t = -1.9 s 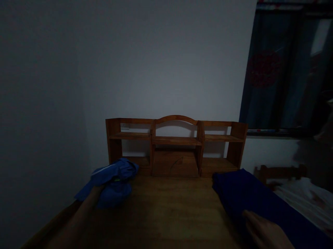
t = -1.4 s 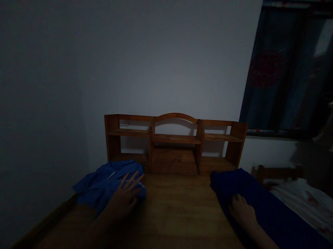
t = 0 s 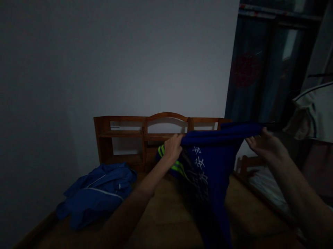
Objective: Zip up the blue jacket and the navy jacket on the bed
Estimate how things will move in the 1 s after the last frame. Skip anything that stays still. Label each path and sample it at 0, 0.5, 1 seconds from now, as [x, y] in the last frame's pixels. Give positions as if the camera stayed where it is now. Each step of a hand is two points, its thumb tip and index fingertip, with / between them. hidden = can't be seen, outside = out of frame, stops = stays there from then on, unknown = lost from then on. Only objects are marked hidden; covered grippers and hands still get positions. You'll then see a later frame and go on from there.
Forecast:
navy jacket with neon reflective stripes: [211, 169] [171, 181] [171, 196]
left hand: [180, 145]/[185, 140] [120, 188]/[128, 172] [138, 206]/[138, 194]

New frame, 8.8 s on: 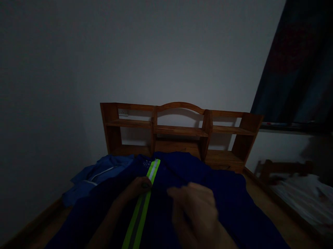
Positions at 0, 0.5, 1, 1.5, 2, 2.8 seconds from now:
navy jacket with neon reflective stripes: [172, 204] [170, 191] [171, 194] [170, 191] [171, 188] [172, 195]
left hand: [149, 188]/[152, 188] [152, 185]/[154, 186] [152, 186]/[155, 188] [153, 186]/[156, 187] [153, 188]/[158, 185] [160, 185]/[165, 179]
right hand: [168, 201]/[162, 194] [160, 188]/[157, 190] [162, 186]/[158, 189] [163, 185]/[159, 188] [164, 183]/[161, 186] [185, 191]/[183, 187]

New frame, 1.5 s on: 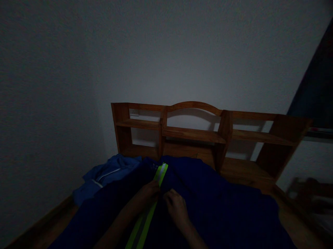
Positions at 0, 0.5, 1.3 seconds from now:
navy jacket with neon reflective stripes: [177, 205] [178, 201] [178, 212]
left hand: [158, 195]/[161, 196] [158, 197]/[164, 195] [165, 197]/[171, 190]
right hand: [169, 197]/[164, 200] [170, 194]/[166, 197] [194, 210]/[192, 204]

